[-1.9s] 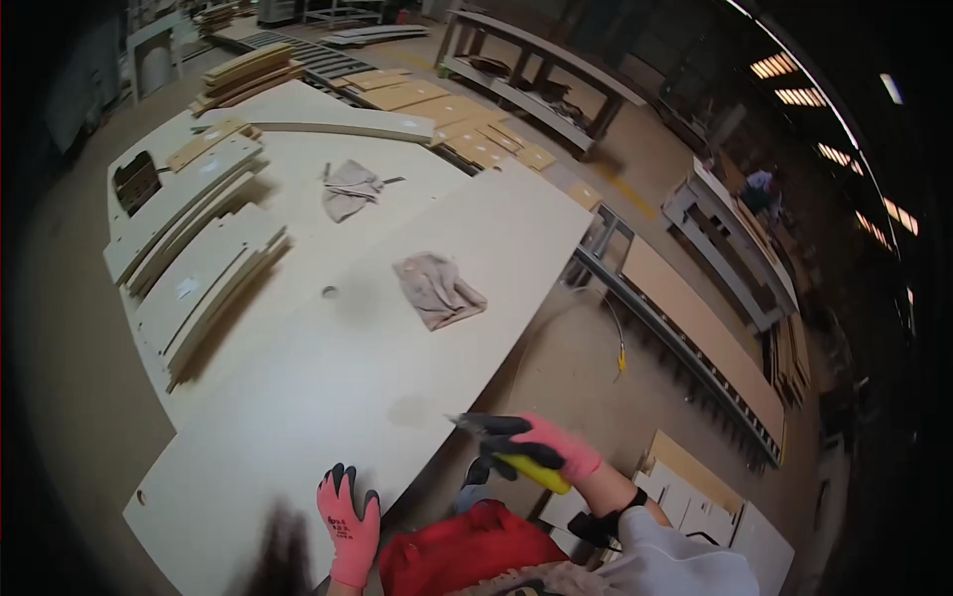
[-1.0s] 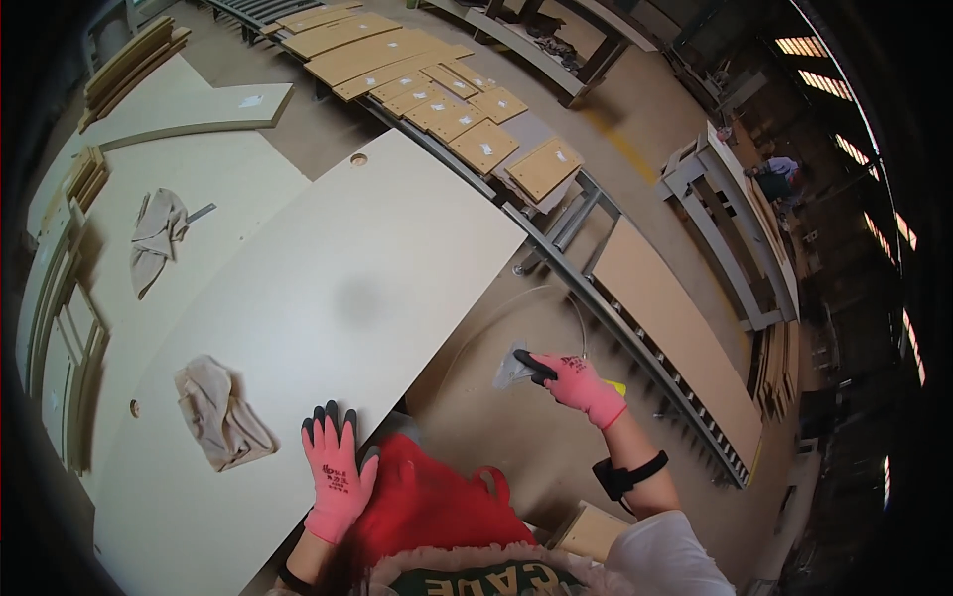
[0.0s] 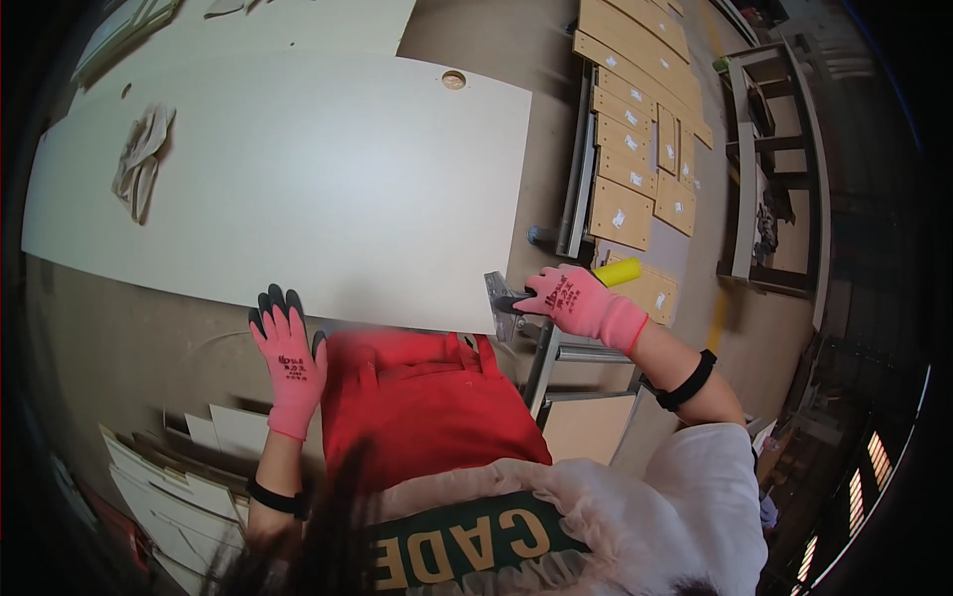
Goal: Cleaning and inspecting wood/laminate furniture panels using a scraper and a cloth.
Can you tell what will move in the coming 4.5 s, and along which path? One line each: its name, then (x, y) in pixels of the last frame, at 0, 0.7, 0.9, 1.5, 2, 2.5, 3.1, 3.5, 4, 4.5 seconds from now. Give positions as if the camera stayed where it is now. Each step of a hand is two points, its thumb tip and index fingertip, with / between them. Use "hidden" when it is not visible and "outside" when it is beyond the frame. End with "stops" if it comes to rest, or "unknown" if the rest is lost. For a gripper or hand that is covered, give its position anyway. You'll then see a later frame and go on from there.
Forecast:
yellow-handled scraper: (558, 291) (556, 290) (526, 288) (460, 274) (402, 264) (269, 239) (144, 227) (121, 220) (90, 216) (79, 221)
left hand: (318, 343)/(287, 307) (324, 328)/(289, 302) (323, 324)/(289, 299) (360, 373)/(328, 353) (425, 357)/(399, 324) (365, 335)/(354, 306) (244, 309)/(243, 287) (238, 308)/(244, 286) (166, 291)/(176, 277) (134, 285)/(148, 277)
right hand: (549, 307)/(518, 307) (533, 318)/(514, 312) (490, 320)/(482, 310) (435, 304)/(413, 298) (385, 284)/(360, 281) (258, 263)/(247, 264) (143, 247)/(142, 250) (118, 237)/(120, 241) (85, 235)/(87, 238) (76, 239)/(79, 241)

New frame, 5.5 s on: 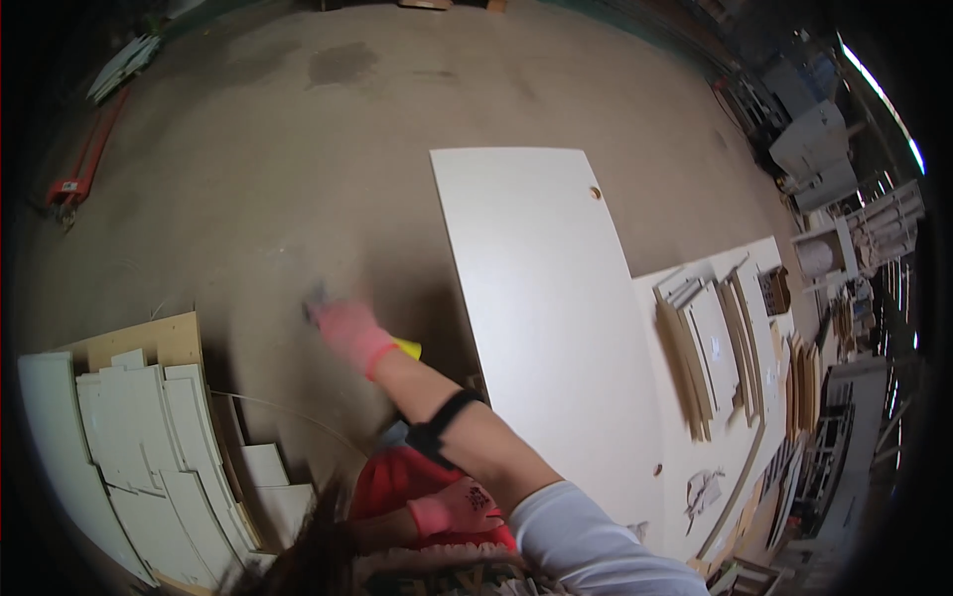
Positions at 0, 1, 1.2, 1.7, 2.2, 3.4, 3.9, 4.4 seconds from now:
yellow-handled scraper: (360, 329) (692, 468) stops
beige wiping cloth: (637, 532) (637, 532) (637, 532) (625, 549) (640, 573) (544, 546) outside (567, 468)
left hand: (499, 526)/(500, 506) (559, 503)/(588, 505) (581, 504)/(601, 501) (604, 530)/(615, 517) (614, 517)/(597, 520) (628, 454)/(642, 441) (615, 388)/(635, 375) (639, 362)/(662, 353)
right hand: (336, 317)/(326, 295) (685, 472)/(697, 465) (675, 512)/(698, 503) (600, 570)/(609, 567) (624, 577)/(628, 563) (520, 547)/(548, 547) outside (546, 484)/(572, 478)

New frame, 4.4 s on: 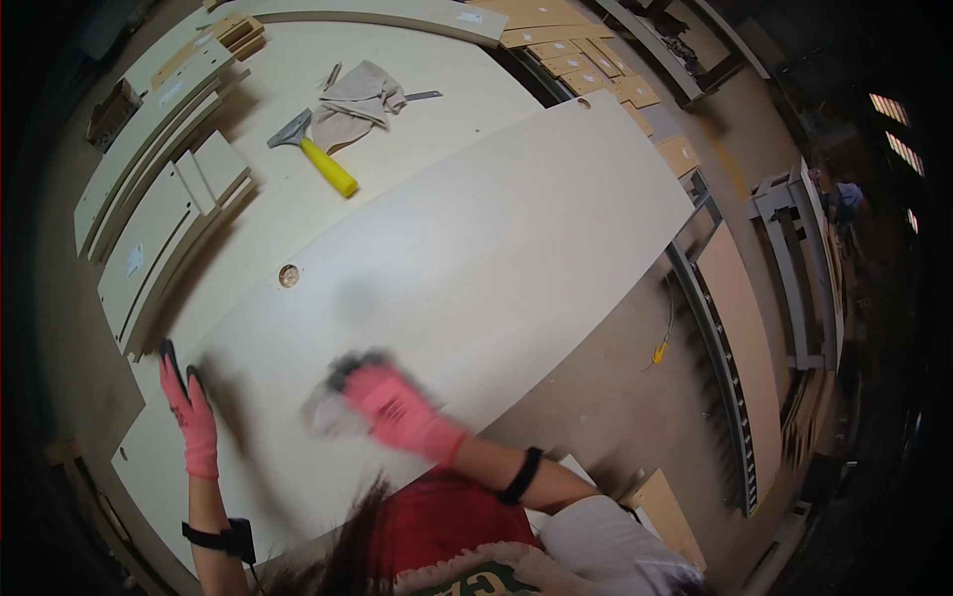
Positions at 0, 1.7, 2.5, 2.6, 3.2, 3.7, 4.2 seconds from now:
beige wiping cloth: (345, 399) (673, 219) (620, 127) (615, 117) (593, 109) (609, 116) (675, 204)
left hand: (193, 375)/(171, 347) (478, 142)/(464, 121) (506, 146)/(501, 132) (510, 146)/(505, 133) (514, 145)/(507, 131) stops
right hand: (375, 416)/(358, 383) (665, 237)/(680, 220) (617, 137)/(629, 124) (609, 123)/(621, 109) (589, 116)/(595, 91) (609, 129)/(612, 102) (678, 225)/(684, 199)

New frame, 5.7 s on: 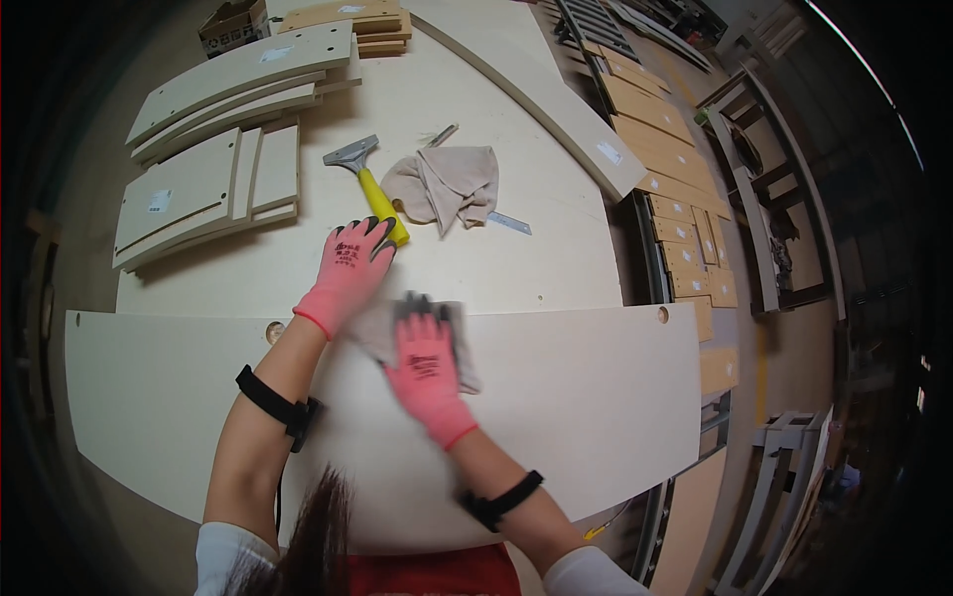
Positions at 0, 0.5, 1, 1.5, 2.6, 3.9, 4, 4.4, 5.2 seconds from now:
beige wiping cloth: (417, 340) (562, 305) (204, 329) (468, 314) (128, 321) (78, 306) (83, 314) (85, 305) (78, 311)
left hand: (386, 251)/(383, 222) (167, 437)/(152, 403) (198, 479)/(177, 459) (189, 478)/(167, 455) (80, 407)/(85, 404) (92, 421)/(103, 417) (94, 426)/(105, 422) (88, 419)/(97, 416) (97, 424)/(103, 418)
right hand: (385, 364)/(402, 320) (561, 328)/(582, 295) (192, 356)/(198, 316) (463, 344)/(486, 309) (123, 345)/(127, 311) (78, 321)/(76, 296) (82, 336)/(81, 311) (86, 324)/(83, 296) (80, 322)/(75, 295)

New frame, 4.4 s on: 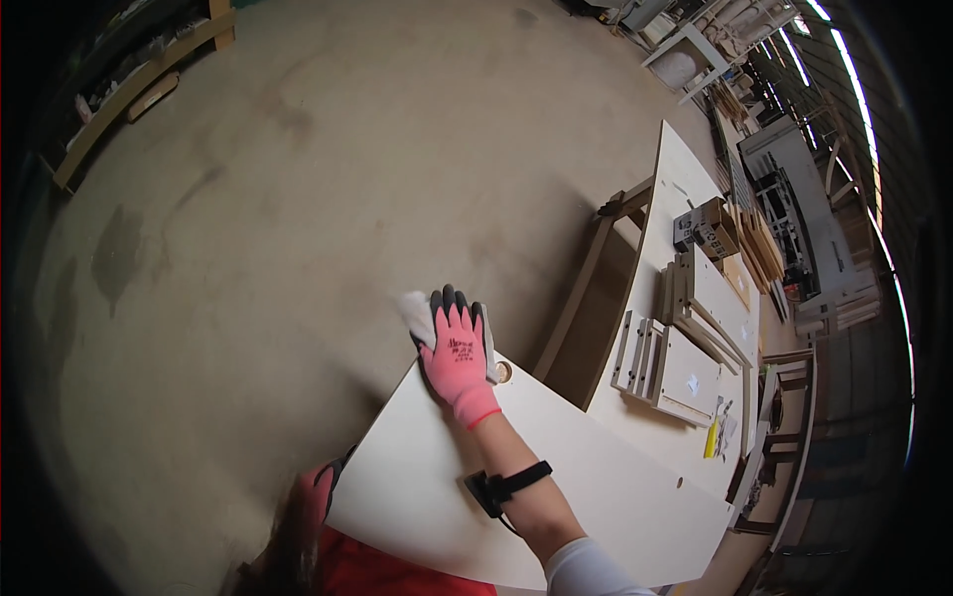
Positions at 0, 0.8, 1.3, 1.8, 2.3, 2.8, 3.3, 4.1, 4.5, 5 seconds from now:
beige wiping cloth: (442, 323) (436, 329) (365, 438) (411, 553) (371, 539) (335, 516) (312, 514) (611, 536) (351, 479) (591, 434)
left hand: (339, 475)/(346, 466) (324, 470)/(333, 460) (246, 487)/(258, 479) (283, 508)/(275, 481) (282, 519)/(278, 498) (293, 524)/(287, 502) (276, 484)/(284, 468) (301, 431)/(317, 432) (270, 416)/(298, 414) (310, 439)/(340, 450)
right hand: (423, 347)/(440, 305) (423, 343)/(441, 301) (373, 455)/(358, 416) (416, 581)/(382, 561) (374, 563)/(343, 536) (350, 552)/(324, 520) (311, 547)/(292, 510) (595, 539)/(613, 542) (341, 504)/(348, 468) (571, 439)/(598, 441)

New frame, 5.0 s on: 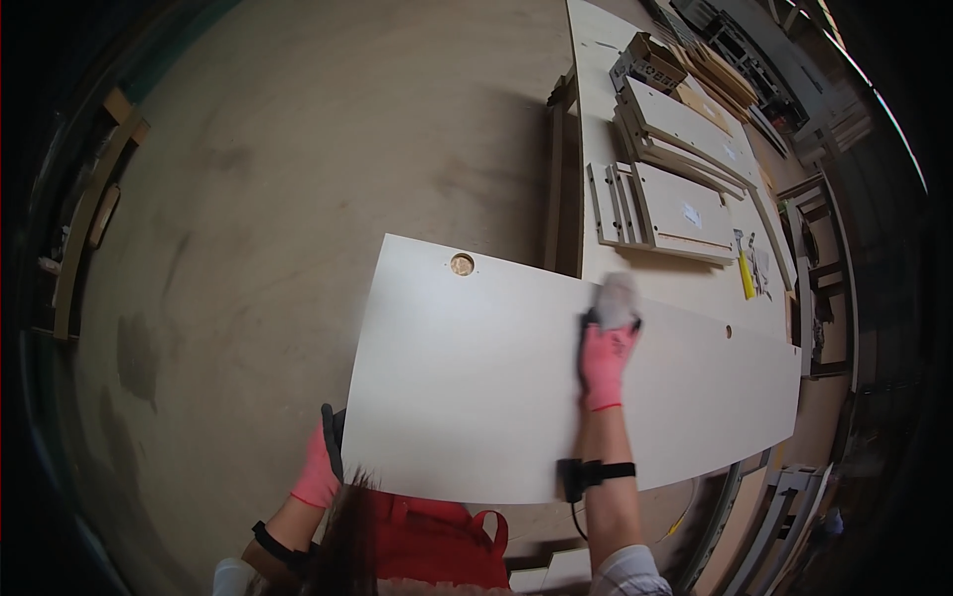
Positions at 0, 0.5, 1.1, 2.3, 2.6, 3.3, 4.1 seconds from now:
beige wiping cloth: (615, 305) (376, 350) (417, 267) (361, 390) (490, 303) (389, 263) (384, 296)
left hand: (326, 405)/(362, 407) (310, 414)/(328, 409) (356, 430)/(362, 418) (290, 424)/(309, 412) (298, 397)/(321, 392) (330, 433)/(351, 427) (353, 468)/(352, 446)
right hand: (594, 316)/(626, 311) (378, 375)/(380, 329) (423, 284)/(444, 248) (358, 417)/(349, 371) (491, 333)/(509, 290) (376, 286)/(392, 240) (378, 319)/(378, 266)

